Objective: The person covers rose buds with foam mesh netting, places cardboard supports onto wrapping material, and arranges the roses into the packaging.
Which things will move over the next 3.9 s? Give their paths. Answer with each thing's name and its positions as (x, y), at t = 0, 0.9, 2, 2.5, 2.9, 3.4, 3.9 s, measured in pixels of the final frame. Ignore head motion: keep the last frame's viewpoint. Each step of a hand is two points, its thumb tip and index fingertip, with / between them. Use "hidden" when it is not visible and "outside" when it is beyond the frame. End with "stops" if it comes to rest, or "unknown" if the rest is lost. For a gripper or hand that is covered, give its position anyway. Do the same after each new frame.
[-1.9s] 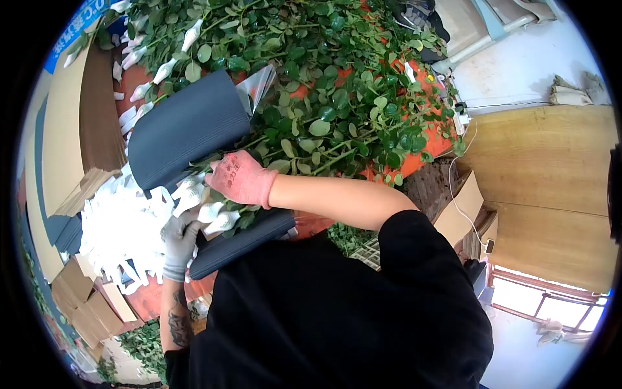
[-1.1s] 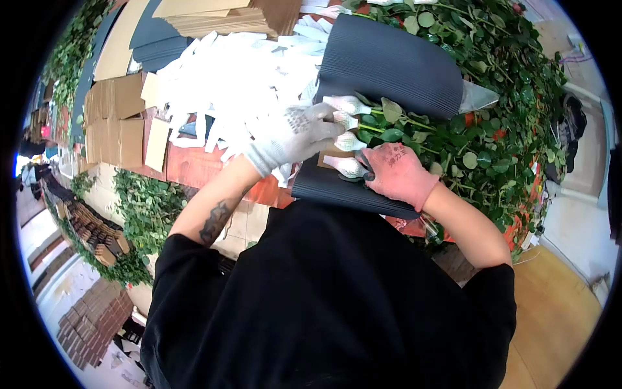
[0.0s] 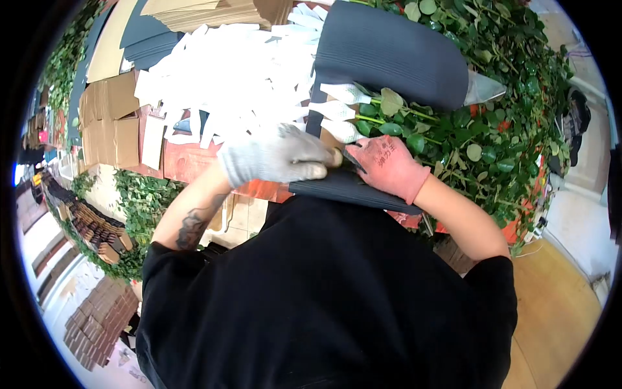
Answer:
white foam net sleeve: (340, 130) (332, 138) (315, 141) hidden hidden hidden hidden
white foam net sleeve: (333, 110) (333, 110) (333, 110) (319, 110) hidden hidden hidden
left hand: (317, 168)/(326, 157) (310, 141)/(316, 131) (322, 152)/(337, 135) (283, 111)/(287, 103) (331, 164)/(341, 154) (330, 149)/(341, 125) (325, 114)/(334, 97)
right hand: (359, 165)/(355, 150) (365, 146)/(356, 131) (369, 137)/(359, 115) (373, 130)/(362, 113) (372, 132)/(362, 110) (373, 117)/(370, 94) (374, 120)/(365, 103)

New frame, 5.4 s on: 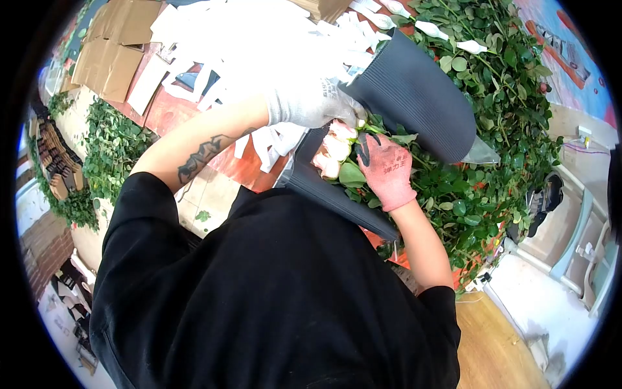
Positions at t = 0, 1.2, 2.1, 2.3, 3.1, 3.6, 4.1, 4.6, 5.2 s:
bunch of four pink roses: (379, 158) (372, 146) (380, 154) (382, 155) (382, 157) (387, 158) (388, 167) (401, 175) (403, 181)
white foam net sleeve: (431, 30) (431, 30) (431, 30) (431, 30) (431, 30) (431, 30) (431, 30) (431, 30) (512, 35)
left hand: (335, 118)/(353, 127) (327, 142)/(320, 137) (332, 148)/(342, 150) (328, 152)/(343, 152) (314, 156)/(338, 164) (324, 153)/(354, 154) (339, 141)/(370, 132) (342, 143)/(365, 137) (348, 142)/(375, 138)
right hand: (359, 158)/(367, 136) (356, 174)/(360, 151) (347, 187)/(356, 175) (348, 179)/(353, 174) (364, 163)/(365, 148) (367, 159)/(370, 139) (376, 148)/(379, 129) (480, 66)/(479, 63) unknown

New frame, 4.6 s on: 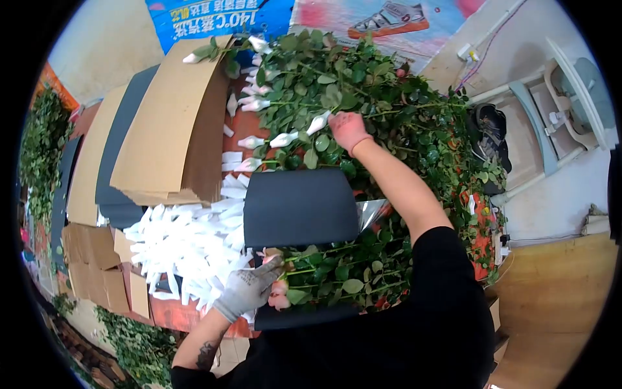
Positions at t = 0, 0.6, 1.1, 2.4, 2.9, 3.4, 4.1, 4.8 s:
bunch of four pink roses: (326, 275) (328, 277) (322, 274) (320, 279) (319, 275) (318, 277) (314, 282) (319, 286)
single pink rose: (306, 134) (453, 31) (411, 37) (316, 268) (317, 256) (305, 247) stops
white foam net sleeve: (284, 140) (327, 84) (377, 29) (282, 268) (288, 260) (274, 251) (272, 245) (271, 242)
left hand: (271, 285)/(283, 271) (273, 283)/(287, 268) (271, 283)/(286, 268) (282, 303)/(284, 277) (280, 300)/(277, 267) (281, 300)/(282, 273) (273, 281)/(273, 264) (260, 249)/(258, 256)
right hand: (336, 126)/(334, 123) (439, 41)/(443, 34) (391, 27)/(393, 26) (340, 274)/(327, 262) (315, 270)/(305, 252) (309, 259)/(295, 248) (299, 254)/(294, 246) (302, 252)/(293, 241)

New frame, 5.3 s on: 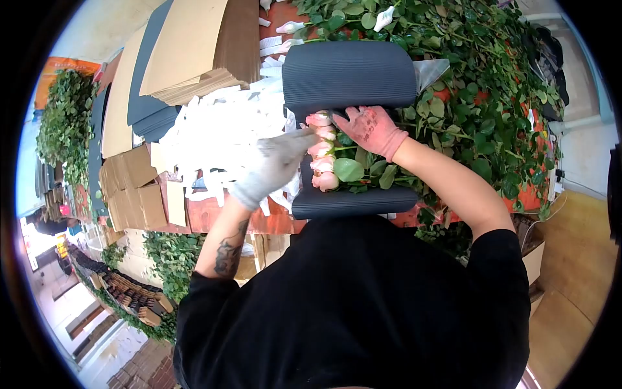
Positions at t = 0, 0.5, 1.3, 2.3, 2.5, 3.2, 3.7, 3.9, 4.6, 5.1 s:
black corrugated wrapping sheet: (350, 97) (350, 97) (350, 149) (354, 137) (357, 136) (354, 127) (347, 139) (340, 150) (354, 124) (353, 122)
small brown cardboard piece: (176, 203) (176, 203) (176, 203) (166, 197) (155, 199) (335, 176) (351, 182) (372, 153) (332, 154) (332, 149)
left hand: (296, 145)/(311, 132) (301, 141)/(318, 129) (304, 217)/(311, 192) (176, 208)/(150, 198) (167, 207)/(142, 200) (314, 196)/(333, 170) (328, 214)/(341, 183) (335, 229)/(350, 195) (341, 204)/(332, 189) (341, 207)/(332, 196)
right hand: (350, 125)/(336, 115) (372, 67)/(373, 44) (379, 161)/(355, 140) (341, 183)/(323, 164) (340, 183)/(323, 163) (331, 174)/(315, 155) (367, 201)/(347, 171) (384, 159)/(367, 138) (350, 149)/(354, 150) (351, 144)/(356, 151)

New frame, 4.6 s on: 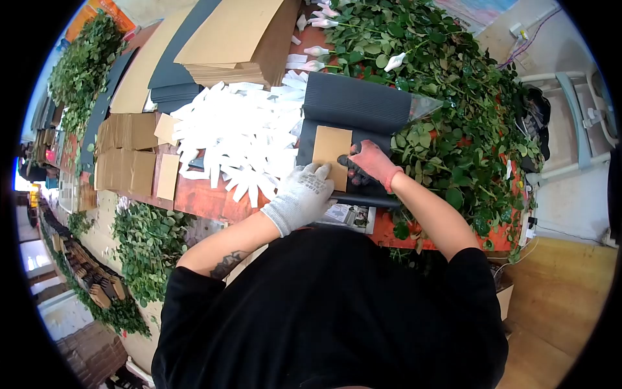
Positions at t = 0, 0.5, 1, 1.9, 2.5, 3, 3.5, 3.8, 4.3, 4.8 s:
black corrugated wrapping sheet: (354, 138) (353, 137) (353, 140) (354, 147) (350, 150) (351, 144) (353, 137) stops
small brown cardboard piece: (331, 158) (331, 153) (334, 146) (330, 141) (336, 142) (335, 145) (344, 149) (347, 148) (339, 148) (330, 150)
bunch of three netted roses: (340, 61) (340, 61) (340, 61) (340, 61) (347, 66) (532, 11) hidden hidden hidden (511, 102)
right hand: (347, 156)/(350, 158) (348, 154)/(350, 161) (384, 82)/(376, 69) (354, 27)/(350, 16) (357, 61)/(348, 49) (530, 4)/(538, 2) unknown

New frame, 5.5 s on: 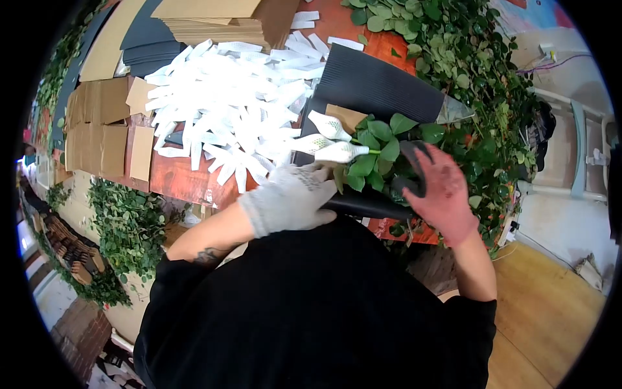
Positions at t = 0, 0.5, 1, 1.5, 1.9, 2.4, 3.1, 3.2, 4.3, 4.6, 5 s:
bunch of three netted roses: (379, 151) (383, 144) (376, 149) (373, 148) (369, 149) (370, 152) (375, 150) (373, 148) (396, 156) (401, 154) (403, 159)
left hand: (331, 208)/(328, 191) (323, 147)/(322, 115) (303, 169)/(316, 145) (322, 154)/(311, 156) (326, 153)/(311, 153) (317, 154)/(309, 150) (313, 170)/(314, 160) (315, 164)/(308, 162) (344, 166)/(367, 155) (346, 163)/(370, 151) (351, 161)/(363, 150)
right hand: (401, 190)/(411, 149) (394, 147)/(391, 121) (358, 182)/(353, 157) (359, 182)/(355, 155) (354, 180)/(346, 157) (346, 184)/(342, 163) (361, 178)/(357, 167) (361, 183)/(358, 168) (582, 247)/(591, 239) unknown

